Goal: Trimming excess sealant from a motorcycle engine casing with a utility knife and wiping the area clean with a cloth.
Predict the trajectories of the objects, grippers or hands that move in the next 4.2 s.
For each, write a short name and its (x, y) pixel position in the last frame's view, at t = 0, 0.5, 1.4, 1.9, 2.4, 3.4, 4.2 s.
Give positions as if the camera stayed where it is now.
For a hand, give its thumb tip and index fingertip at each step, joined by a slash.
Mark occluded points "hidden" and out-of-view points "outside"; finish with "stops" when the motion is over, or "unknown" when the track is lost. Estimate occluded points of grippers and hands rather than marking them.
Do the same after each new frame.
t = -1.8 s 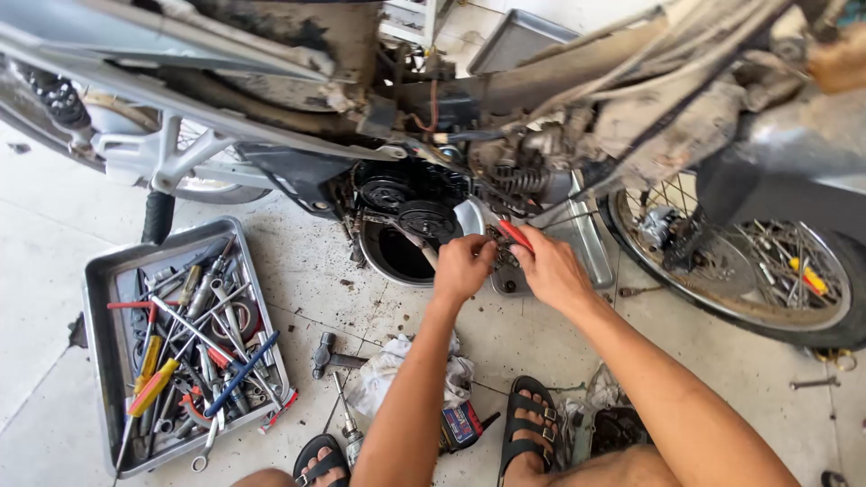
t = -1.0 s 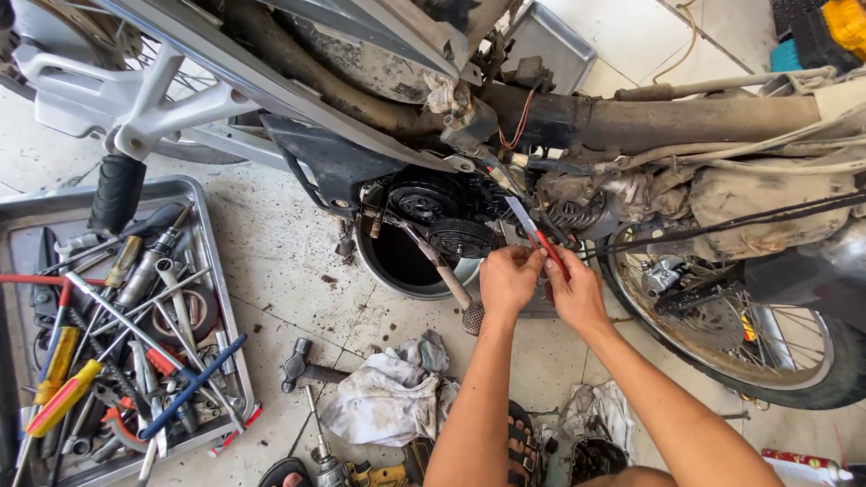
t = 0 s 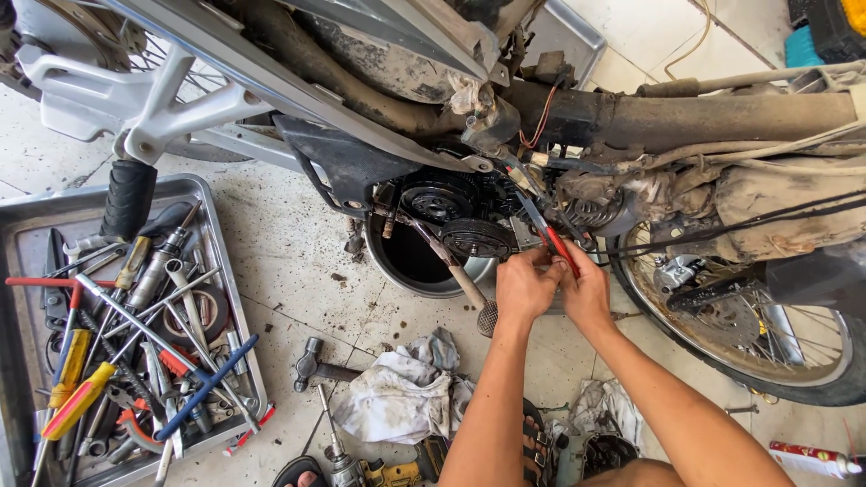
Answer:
red utility knife: (551, 234) (547, 230) (535, 242) (541, 236) (538, 242) (530, 237) (530, 240)
left hand: (560, 265)/(551, 256) (557, 266)/(545, 248) (545, 266)/(540, 263) (549, 257)/(537, 259) (548, 260)/(546, 271) (537, 264)/(531, 263) (543, 273)/(530, 269)
right hand: (556, 261)/(553, 243) (553, 256)/(550, 236) (536, 260)/(532, 238) (553, 259)/(546, 245) (554, 271)/(551, 251) (536, 262)/(532, 243) (541, 276)/(533, 253)

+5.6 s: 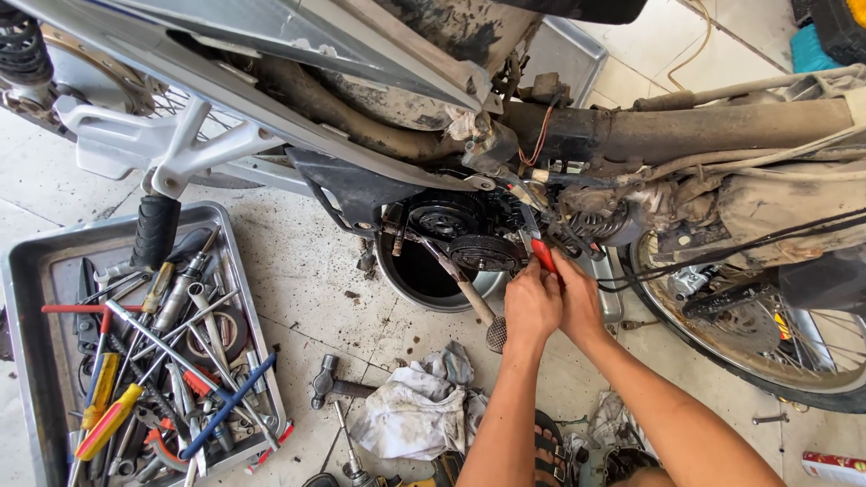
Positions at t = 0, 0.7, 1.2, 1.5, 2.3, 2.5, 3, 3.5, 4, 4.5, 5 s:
right hand: (551, 276)/(546, 248) (534, 272)/(537, 245) (532, 267)/(532, 242) (530, 266)/(534, 240) (534, 274)/(539, 246) (537, 272)/(541, 244) (538, 265)/(539, 245) (540, 265)/(541, 247) (544, 260)/(542, 235) (542, 258)/(541, 234) (542, 257)/(536, 232)

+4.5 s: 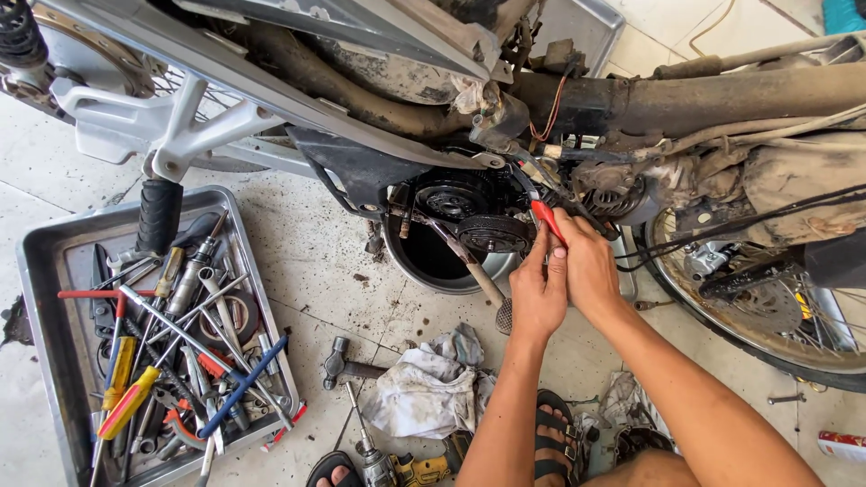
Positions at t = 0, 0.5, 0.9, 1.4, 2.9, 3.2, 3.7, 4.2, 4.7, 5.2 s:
left hand: (557, 253)/(545, 221) (560, 256)/(546, 222) (563, 251)/(563, 231) (563, 251)/(557, 225) (559, 255)/(558, 226) (559, 252)/(557, 222) (566, 256)/(564, 226) (559, 253)/(558, 223) (551, 249)/(555, 222) (563, 255)/(563, 225)
right hand: (551, 236)/(550, 211) (551, 235)/(544, 209) (564, 254)/(559, 223) (562, 247)/(560, 213) (565, 250)/(566, 209) (564, 250)/(566, 208) (574, 243)/(574, 209) (571, 244)/(570, 202) (561, 238)/(567, 201) (574, 241)/(578, 204)

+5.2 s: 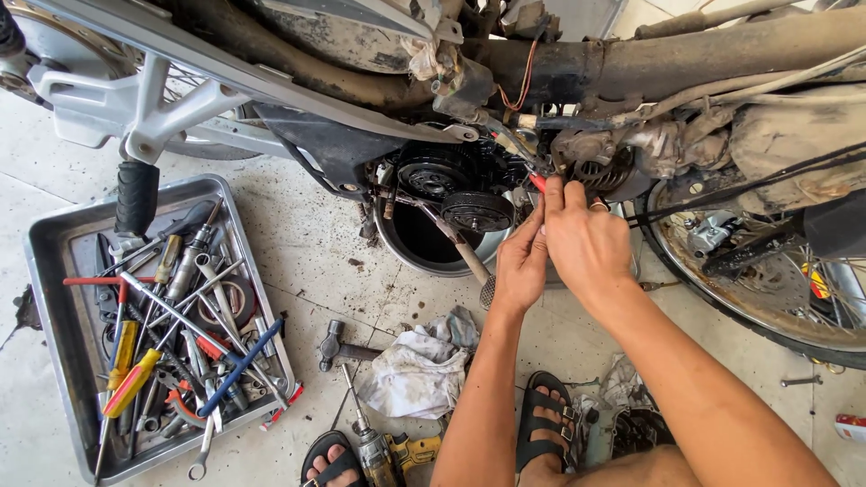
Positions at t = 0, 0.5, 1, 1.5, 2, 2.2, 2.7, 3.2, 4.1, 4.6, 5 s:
red utility knife: (539, 183) (539, 183) (548, 183) (548, 181) (540, 184) (542, 196) (539, 201) (533, 193) (530, 185) (537, 188) (536, 187)
right hand: (558, 216)/(560, 177) (560, 215)/(559, 174) (561, 224)/(568, 176) (560, 230)/(570, 177) (553, 216)/(558, 181) (562, 230)/(552, 194) (555, 234)/(552, 194) (551, 230)/(547, 190) (544, 229)/(536, 187) (558, 237)/(547, 183) (562, 234)/(546, 184)

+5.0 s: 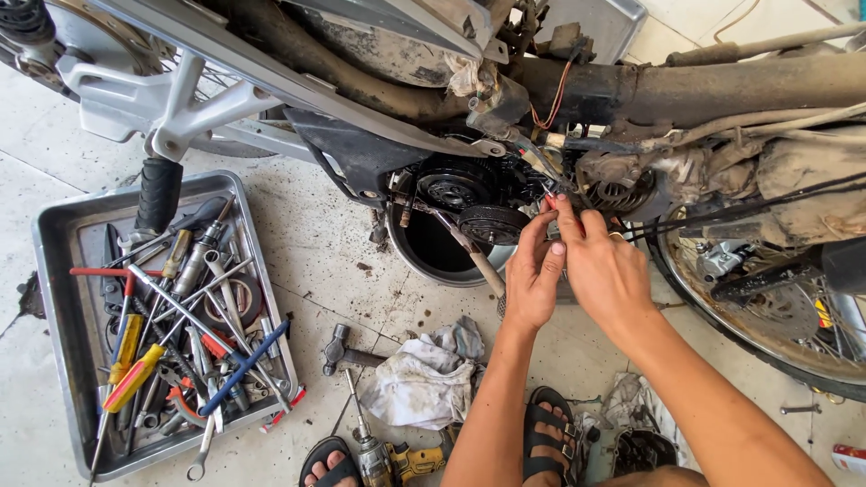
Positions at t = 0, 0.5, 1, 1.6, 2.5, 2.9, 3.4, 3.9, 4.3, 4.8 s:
red utility knife: (552, 202) (550, 198) (552, 198) (556, 198) (552, 196) (550, 196) (553, 195) (546, 198) (554, 198) (557, 219)
left hand: (557, 245)/(557, 216) (555, 247)/(551, 216) (557, 249)/(554, 215) (560, 246)/(554, 210) (552, 243)/(547, 213) (548, 243)/(545, 213) (551, 242)/(547, 208) (543, 243)/(535, 210) (553, 245)/(545, 215) (502, 178)/(486, 164)

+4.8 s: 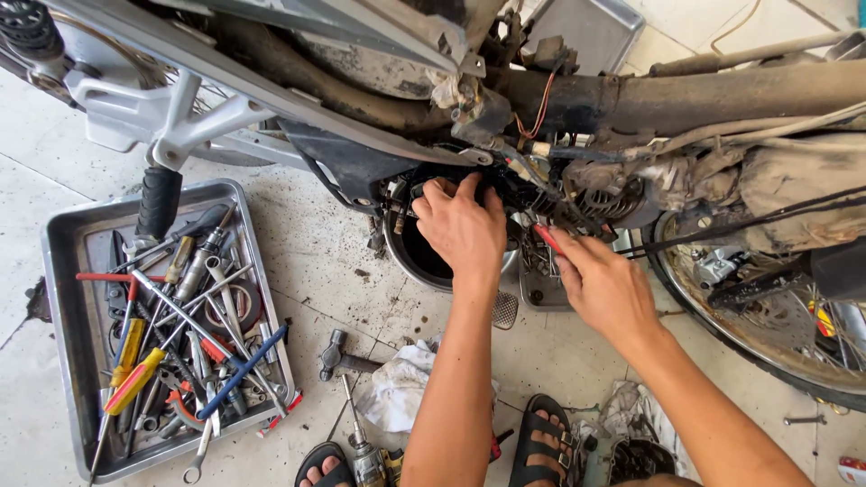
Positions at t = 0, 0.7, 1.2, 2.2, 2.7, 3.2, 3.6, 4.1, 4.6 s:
red utility knife: (547, 237) (558, 237) (565, 259) (559, 283) (563, 318) (575, 323) (558, 263) (556, 195) (548, 184)
dirty white cloth: (399, 386) (399, 386) (399, 386) (448, 353) (500, 363) (454, 381) (425, 359) (422, 342) (422, 342)
left hand: (493, 195)/(478, 182) (493, 202)/(483, 202) (450, 310)/(422, 336) (422, 341)/(414, 338) (480, 317)/(460, 280) (440, 316)/(428, 285) (415, 320)/(404, 301) (540, 201)/(541, 209) (546, 198)/(559, 198)
right hand: (563, 259)/(553, 231) (577, 257)/(556, 231) (592, 280)/(570, 250) (586, 309)/(563, 270) (576, 339)/(546, 308) (606, 337)/(574, 312) (584, 290)/(578, 280) (588, 223)/(589, 201) (562, 212)/(562, 189)

